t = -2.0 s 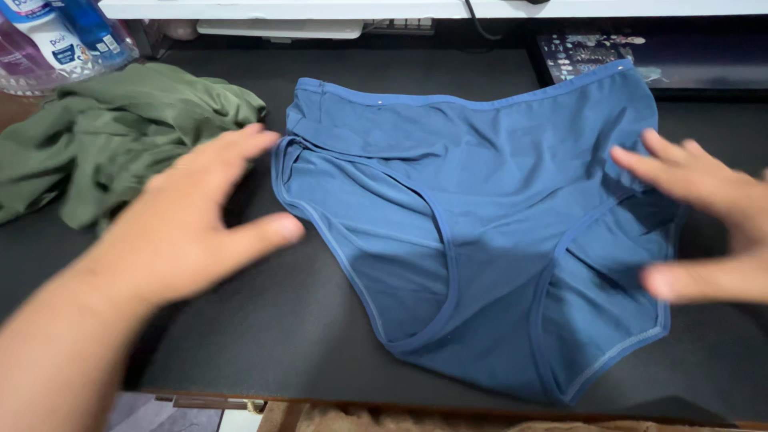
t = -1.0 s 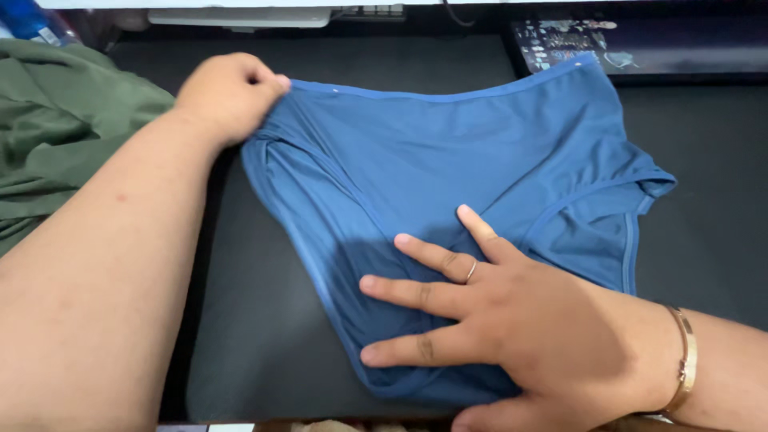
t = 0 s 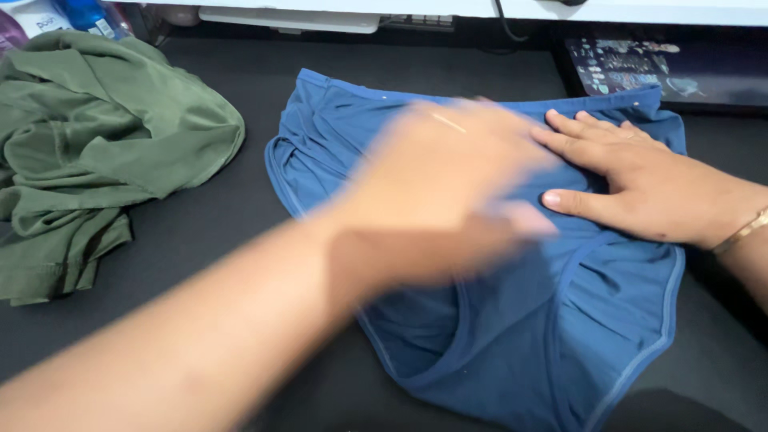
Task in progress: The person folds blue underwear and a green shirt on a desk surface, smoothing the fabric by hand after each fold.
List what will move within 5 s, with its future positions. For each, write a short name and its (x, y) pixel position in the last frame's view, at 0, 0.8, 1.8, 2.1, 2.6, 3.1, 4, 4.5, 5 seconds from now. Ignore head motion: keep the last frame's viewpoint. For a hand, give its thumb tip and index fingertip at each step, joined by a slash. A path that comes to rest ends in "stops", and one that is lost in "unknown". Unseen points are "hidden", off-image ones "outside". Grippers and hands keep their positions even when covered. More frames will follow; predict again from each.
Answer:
blue underwear: (498, 246) (498, 246) (498, 246) (498, 246) (451, 219) (531, 259) (470, 233) stops
left hand: (518, 235)/(524, 172) (564, 271)/(587, 241) (461, 223)/(463, 142) (394, 153)/(378, 97) (321, 156)/(271, 102) (425, 147)/(390, 127) (392, 106)/(383, 56) (396, 131)/(368, 80) outside/(391, 314)
right hand: (552, 204)/(533, 127) (552, 164)/(523, 130) (497, 249)/(470, 167) (549, 199)/(532, 131) (526, 375)/(449, 332) (696, 188)/(666, 147) (621, 196)/(626, 112) (567, 201)/(557, 127) (586, 240)/(562, 165)

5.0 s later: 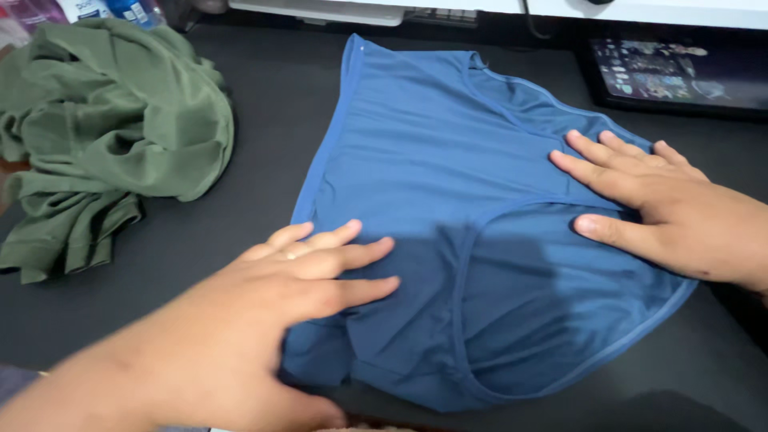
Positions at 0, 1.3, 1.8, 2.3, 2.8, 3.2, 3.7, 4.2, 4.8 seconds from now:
blue underwear: (468, 228) (481, 176) (459, 171) (469, 177) (474, 184) (503, 189) (495, 189) (484, 216) (461, 218)
left hand: (333, 421)/(394, 295) (344, 129)/(365, 134) (328, 143)/(363, 139) (319, 151)/(334, 173) (309, 148)/(263, 91) (450, 239)/(456, 181) (416, 233)/(408, 163) (417, 302)/(379, 200) (373, 115)/(354, 83)
right hand: (579, 233)/(557, 162) (625, 266)/(597, 220) (639, 257)/(630, 227) (652, 272)/(638, 245) (583, 225)/(620, 222) (493, 265)/(472, 187) (510, 282)/(482, 206) (574, 348)/(517, 253) (512, 215)/(483, 153)

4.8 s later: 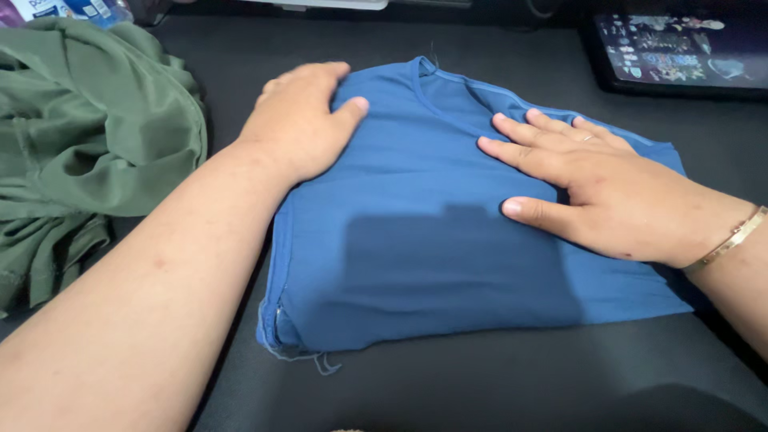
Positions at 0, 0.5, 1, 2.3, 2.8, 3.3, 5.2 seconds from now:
blue underwear: (456, 216) (449, 220) (471, 258) (468, 256) (482, 256) (476, 268) (494, 250)
left hand: (361, 103)/(341, 66) (311, 94)/(297, 73) (305, 306)/(336, 287) (334, 209)/(360, 174) (461, 257)/(486, 205) (433, 304)/(464, 291) (486, 300)/(492, 268)
right hand: (511, 214)/(481, 144) (535, 174)/(555, 100) (537, 181)/(562, 144) (519, 208)/(478, 157) (543, 179)/(524, 150) (580, 162)/(565, 147) (668, 152)/(657, 106)

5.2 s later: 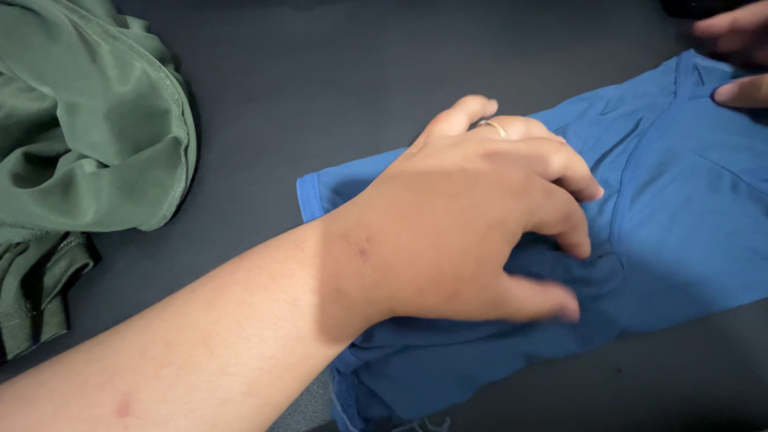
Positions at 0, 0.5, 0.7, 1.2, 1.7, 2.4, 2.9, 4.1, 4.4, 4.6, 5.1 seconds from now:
blue underwear: (552, 234) (536, 230) (536, 230) (576, 247) outside (730, 264) (730, 297) (611, 266) (611, 266) (623, 246) (614, 258)
left hand: (565, 309)/(568, 265) (544, 339)/(568, 308) (548, 345)/(577, 295) (562, 372)/(607, 289) outside (757, 165)/(727, 146) outside (402, 299)/(420, 253) (364, 334)/(401, 270) (428, 414)/(449, 331) (353, 342)/(363, 308)

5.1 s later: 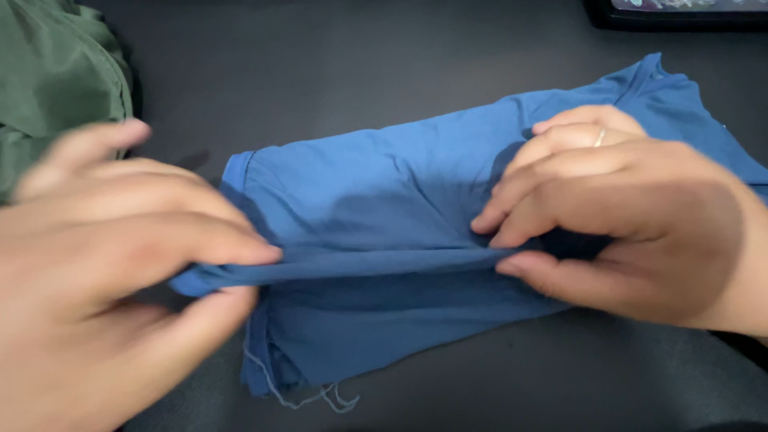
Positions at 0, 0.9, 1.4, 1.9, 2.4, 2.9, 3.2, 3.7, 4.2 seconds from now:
blue underwear: (480, 222) (482, 213) (482, 213) (482, 213) (487, 184) (519, 172) (526, 176) (517, 176) (535, 178)
left hand: (251, 292)/(255, 259) (397, 247)/(389, 135) (384, 288)/(331, 139) (452, 190)/(432, 81) (416, 203)/(429, 103) (396, 237)/(413, 121) (455, 261)/(460, 163) (661, 312)/(619, 167) (554, 135)/(576, 75)
right hand: (515, 273)/(515, 254) (483, 208)/(466, 109) (579, 141)/(589, 69) (567, 148)/(562, 63) (570, 148)/(572, 62) (651, 154)/(669, 101) (684, 138)/(738, 140) (703, 160)/(715, 135) (698, 105)/(748, 71)

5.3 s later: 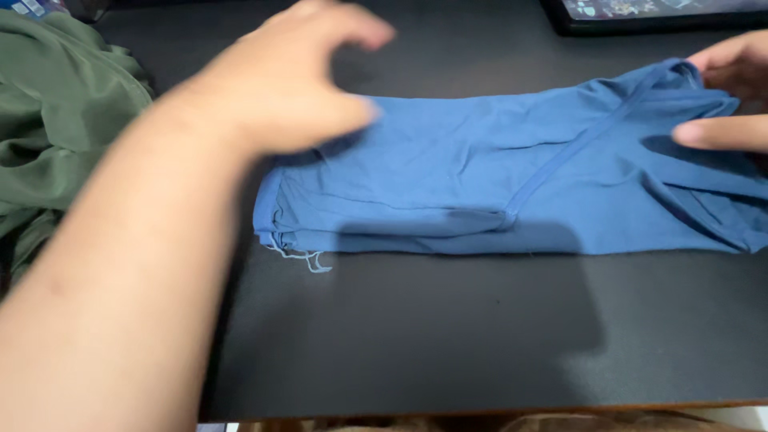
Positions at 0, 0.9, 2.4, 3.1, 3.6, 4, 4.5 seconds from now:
blue underwear: (510, 168) (518, 180) (454, 184) (454, 186) (452, 186) (462, 179) (477, 160)
left hand: (376, 115)/(390, 31) (647, 88)/(599, 36) (573, 273)/(547, 98) (458, 91)/(439, 113) (518, 312)/(515, 245) (490, 267)/(492, 265) (522, 259)/(526, 256)
right hand: (681, 140)/(674, 98) (697, 73)/(653, 51) (562, 96)/(550, 81) (598, 288)/(580, 218) (570, 146)/(568, 118) (580, 102)/(588, 97) (629, 73)/(628, 77)

